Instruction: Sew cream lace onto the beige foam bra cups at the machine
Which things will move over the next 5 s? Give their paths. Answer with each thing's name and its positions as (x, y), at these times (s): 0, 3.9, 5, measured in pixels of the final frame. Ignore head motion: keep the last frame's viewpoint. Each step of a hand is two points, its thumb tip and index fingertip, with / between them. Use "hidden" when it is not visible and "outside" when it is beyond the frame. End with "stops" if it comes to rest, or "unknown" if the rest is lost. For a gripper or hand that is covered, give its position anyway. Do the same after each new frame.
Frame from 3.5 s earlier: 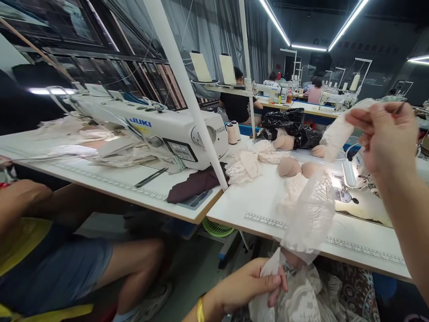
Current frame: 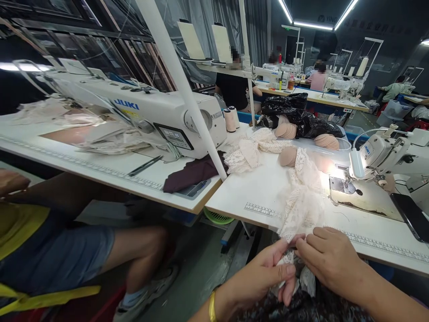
orange thread snips: (294, 247) (333, 127) hidden
left hand: (297, 265)/(308, 249) (288, 265)/(298, 271) unknown
right hand: (303, 248)/(298, 249) (317, 133)/(332, 124) (311, 227)/(313, 238)

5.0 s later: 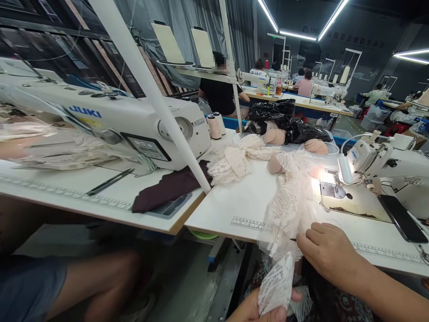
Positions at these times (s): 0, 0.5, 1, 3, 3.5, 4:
orange thread snips: hidden hidden hidden hidden (300, 251) (291, 252)
bunch of cream lace pieces: hidden (294, 220) (292, 210) (293, 209) (291, 214) (291, 212)
right hand: (304, 239)/(306, 252) (322, 243)/(333, 252) unknown

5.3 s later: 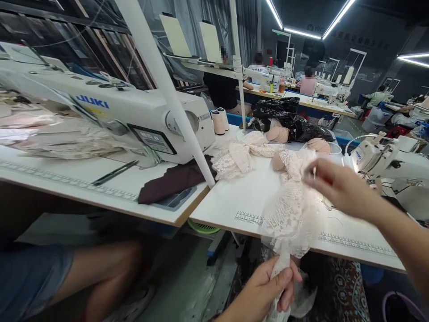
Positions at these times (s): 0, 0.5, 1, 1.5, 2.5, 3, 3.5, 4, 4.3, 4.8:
orange thread snips: hidden (297, 253) (292, 252) (330, 246) (340, 208) (343, 198) (337, 200) (333, 202) (337, 201) (339, 205)
bunch of cream lace pieces: (292, 210) (289, 210) (290, 209) (291, 210) (292, 216) (298, 204) (252, 119) (267, 137) (290, 131) (290, 131)
left hand: (293, 269)/(297, 285) (291, 288)/(295, 302) (293, 291)/(296, 309) (298, 291)/(298, 313) (284, 216)/(272, 199) (310, 193)/(307, 177) (264, 102)/(255, 86) (250, 150)/(246, 143) (256, 152)/(251, 147) (261, 93)/(258, 88)

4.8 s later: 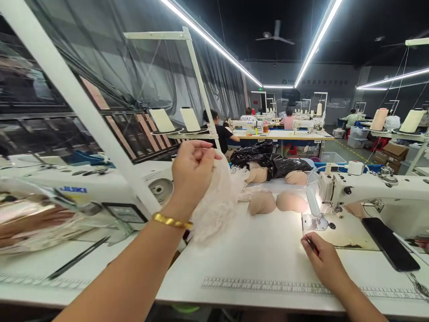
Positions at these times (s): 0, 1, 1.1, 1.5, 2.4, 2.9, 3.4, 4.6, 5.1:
orange thread snips: (312, 245) (347, 251) (344, 247) (364, 258) (364, 258) (364, 258) (364, 258) (364, 258) hidden
single cream lace piece: (216, 204) (278, 239) (284, 246) (291, 264) (309, 275) (296, 261) (298, 259) (296, 214) (305, 224)
beige foam bra cup: hidden hidden hidden hidden (293, 201) (294, 201) (281, 194) (301, 224) (313, 229)
left hand: (219, 155)/(217, 152) (250, 226)/(255, 209) (259, 242)/(271, 222) (269, 247)/(274, 230) (308, 260)/(307, 265) (291, 206)/(291, 197) (278, 194)/(280, 194) (289, 227)/(289, 234) (309, 236)/(304, 245)
right hand: (302, 240)/(304, 247) (344, 255)/(343, 251) (336, 255)/(335, 244) (312, 274)/(310, 281) (318, 269)/(314, 264) (311, 240)/(311, 240) (316, 237)/(314, 239) (318, 236)/(309, 236) (323, 236)/(315, 243)

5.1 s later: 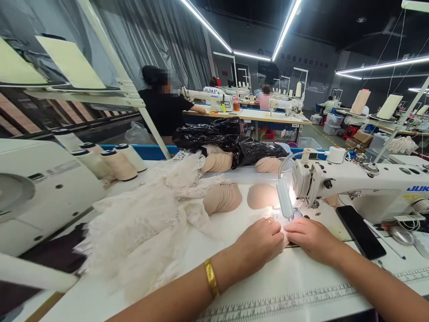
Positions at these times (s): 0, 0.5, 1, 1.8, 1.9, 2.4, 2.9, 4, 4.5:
single cream lace piece: (276, 224) (281, 229) (282, 230) (288, 230) (288, 229) (288, 230) (288, 230) hidden hidden
left hand: (280, 238)/(274, 250) (281, 240)/(276, 249) (284, 246)/(281, 249) (290, 224)/(285, 230) (290, 222)/(285, 229) (291, 221)/(286, 226) (292, 223)/(289, 225) unknown
right hand: (296, 235)/(286, 244) (302, 243)/(288, 250) (302, 243)/(290, 246) (301, 230)/(292, 232) (302, 228)/(291, 231) (302, 228)/(293, 230) (304, 231)/(292, 231) (287, 221)/(298, 227) unknown

